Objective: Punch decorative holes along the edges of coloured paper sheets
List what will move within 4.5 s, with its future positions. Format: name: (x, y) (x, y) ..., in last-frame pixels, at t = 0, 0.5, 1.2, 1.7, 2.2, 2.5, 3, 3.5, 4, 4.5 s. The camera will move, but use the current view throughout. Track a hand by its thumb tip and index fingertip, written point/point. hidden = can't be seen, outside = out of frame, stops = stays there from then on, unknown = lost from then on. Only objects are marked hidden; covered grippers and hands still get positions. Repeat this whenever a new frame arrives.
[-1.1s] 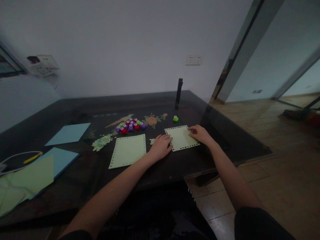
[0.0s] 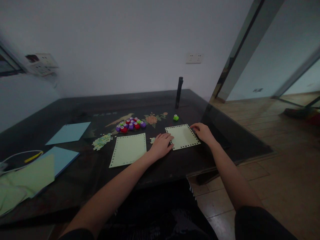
light green paper sheet with punched edges: (129, 149) (129, 149) (129, 149) (129, 149) (129, 149) (130, 149) (128, 147) (133, 129) (130, 124) (139, 113)
left hand: (173, 145)/(174, 138) (173, 145)/(174, 138) (131, 132)/(135, 128) (130, 143)/(129, 134) (130, 143)/(129, 136) (126, 142)/(127, 135) (122, 132)/(119, 125) (125, 132)/(127, 134) (122, 130)/(124, 130) (116, 126)/(121, 130)
right hand: (195, 129)/(190, 128) (193, 132)/(189, 131) (180, 126)/(177, 126) (138, 140)/(139, 134) (139, 143)/(141, 135) (139, 143)/(139, 133) (138, 135)/(137, 134) (145, 121)/(145, 120) (139, 133)/(136, 126) (143, 125)/(144, 123)

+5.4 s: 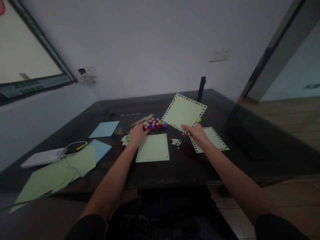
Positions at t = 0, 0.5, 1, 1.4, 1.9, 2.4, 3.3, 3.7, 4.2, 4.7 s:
small purple craft punch: (142, 127) (142, 127) (142, 127) (141, 127) (137, 121) (172, 131) stops
left hand: (149, 130)/(145, 127) (150, 131)/(145, 129) (138, 125)/(138, 123) (143, 129)/(142, 124) (143, 122)/(140, 119) (171, 129)/(174, 126) (177, 134)/(174, 130) (177, 134)/(174, 131) (177, 134)/(174, 131) (175, 132)/(174, 131)
right hand: (181, 126)/(182, 124) (180, 127)/(181, 125) (181, 126)/(181, 125) (181, 126)/(181, 126) (180, 127)/(181, 126) (182, 125)/(183, 122) (185, 127)/(187, 125) (185, 128)/(186, 126) (185, 128)/(186, 128) (184, 130)/(185, 131)

